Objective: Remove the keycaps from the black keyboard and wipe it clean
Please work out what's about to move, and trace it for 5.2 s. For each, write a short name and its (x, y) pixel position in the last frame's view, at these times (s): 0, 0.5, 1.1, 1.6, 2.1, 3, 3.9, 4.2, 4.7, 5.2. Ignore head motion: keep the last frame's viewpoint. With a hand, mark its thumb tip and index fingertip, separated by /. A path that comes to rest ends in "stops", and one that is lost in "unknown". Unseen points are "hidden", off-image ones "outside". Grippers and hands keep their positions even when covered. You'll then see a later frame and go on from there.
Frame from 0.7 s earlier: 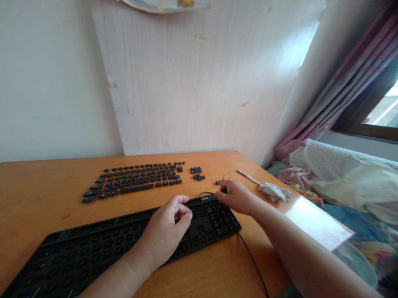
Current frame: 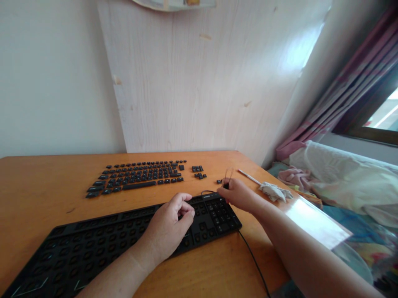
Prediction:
wire keycap puller with black handle: (226, 185) (226, 186) (227, 188) (235, 184) (226, 183) (207, 195) (202, 207) (217, 196) (242, 180) (237, 178)
black keycap: hidden hidden hidden hidden (209, 193) (186, 202) (187, 202) (202, 191) (234, 180) (230, 180)
left hand: (193, 211)/(194, 200) (191, 213)/(195, 201) (192, 212)/(196, 203) (193, 214)/(197, 205) (193, 213)/(197, 202) (192, 206)/(188, 203) (186, 200)/(188, 202) (189, 201)/(189, 199) stops
right hand: (221, 192)/(224, 195) (218, 191)/(224, 195) (219, 192)/(227, 197) (226, 185)/(228, 194) (214, 185)/(215, 191) (195, 195)/(194, 190) (194, 208)/(190, 202) (208, 195)/(206, 192) (238, 183)/(237, 182) (234, 183)/(232, 181)

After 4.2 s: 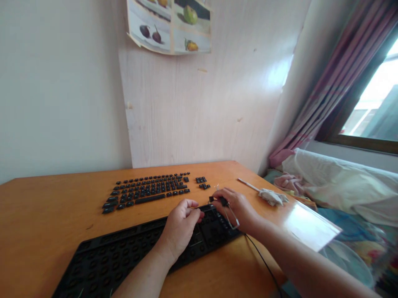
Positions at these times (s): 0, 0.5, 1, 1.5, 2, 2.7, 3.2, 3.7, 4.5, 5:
wire keycap puller with black handle: (224, 203) (243, 188) (239, 187) (238, 187) (238, 188) (244, 186) (250, 180) (242, 199) (228, 204) (228, 204)
black keycap: (211, 199) (236, 188) (232, 188) stops
left hand: (201, 209)/(200, 207) (202, 211)/(200, 209) (202, 211)/(201, 210) (202, 211)/(200, 209) (202, 211)/(201, 210) (203, 212)/(202, 210) (202, 212)/(201, 210) (205, 213)/(203, 211) (203, 215)/(204, 211) (203, 216)/(204, 211)
right hand: (216, 203)/(214, 200) (240, 191)/(238, 190) (236, 191)/(234, 190) (236, 191)/(233, 189) (235, 191)/(233, 190) (238, 186)/(235, 184) (240, 178)/(242, 180) (229, 197)/(232, 202) (218, 203)/(223, 210) (219, 203)/(224, 209)

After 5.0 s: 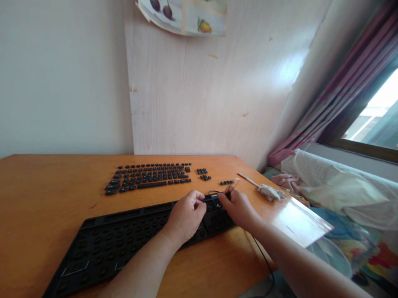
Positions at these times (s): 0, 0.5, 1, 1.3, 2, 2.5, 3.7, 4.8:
wire keycap puller with black handle: (228, 195) (226, 197) (230, 195) (237, 190) (221, 199) (218, 204) (232, 190) (235, 187)
black keycap: hidden hidden hidden (220, 198) (206, 199) (204, 199) (226, 187) (226, 186)
right hand: (220, 194)/(224, 200) (218, 196)/(222, 201) (221, 196)/(225, 203) (226, 189)/(230, 198) (209, 200)/(208, 203) (212, 204)/(205, 199) (229, 189)/(224, 187) (230, 187)/(227, 184)

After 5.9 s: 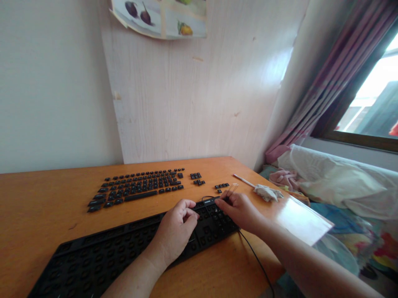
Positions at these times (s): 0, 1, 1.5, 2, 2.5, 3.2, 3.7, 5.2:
wire keycap puller with black handle: (227, 199) (232, 195) (222, 199) (215, 205) (212, 211) (210, 215) (235, 188) (234, 189)
black keycap: hidden (219, 206) (203, 205) (196, 211) (196, 208) (196, 209) (226, 187) (223, 190)
left hand: (198, 214)/(197, 207) (197, 216)/(197, 209) (202, 217)/(201, 211) (202, 215)/(202, 214) (200, 214)/(203, 209) (197, 214)/(201, 210) (199, 213)/(197, 204) (200, 214)/(197, 205)
right hand: (217, 201)/(220, 205) (222, 197)/(226, 204) (209, 201)/(212, 207) (200, 208)/(202, 213) (205, 213)/(200, 208) (202, 215)/(197, 211) (228, 189)/(227, 188) (228, 189)/(225, 185)

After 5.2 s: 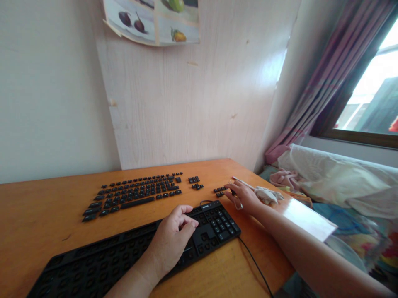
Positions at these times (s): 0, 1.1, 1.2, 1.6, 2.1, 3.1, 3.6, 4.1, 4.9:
wire keycap puller with black handle: (233, 193) (227, 203) (225, 204) (229, 202) (237, 196) (213, 212) (208, 224) (230, 195) (233, 193)
black keycap: hidden hidden hidden hidden (221, 210) (191, 219) (191, 220) (219, 194) (226, 192)
right hand: (227, 193)/(224, 189) (218, 207)/(222, 210) (217, 208)/(221, 212) (219, 206)/(223, 210) (226, 198)/(230, 207) (200, 214)/(198, 212) (201, 226)/(194, 220) (223, 198)/(221, 195) (229, 195)/(226, 192)

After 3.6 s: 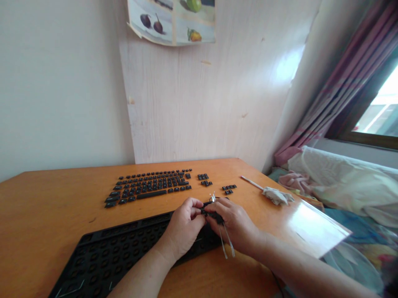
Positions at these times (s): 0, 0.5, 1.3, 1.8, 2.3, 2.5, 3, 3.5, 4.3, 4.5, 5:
wire keycap puller with black handle: (218, 218) (239, 192) (241, 191) (240, 191) (241, 192) (241, 192) (252, 187) (250, 196) (237, 201) (240, 202) (245, 201)
black keycap: (204, 211) (230, 190) (234, 190) stops
right hand: (211, 219)/(205, 213) (232, 195)/(230, 192) (237, 193)/(234, 190) (237, 193)/(234, 190) (238, 193)/(233, 192) (238, 193)/(233, 192) (244, 184)/(240, 185) (237, 197)/(240, 201) (231, 204)/(236, 210) (232, 203)/(235, 210) (236, 201)/(242, 211)

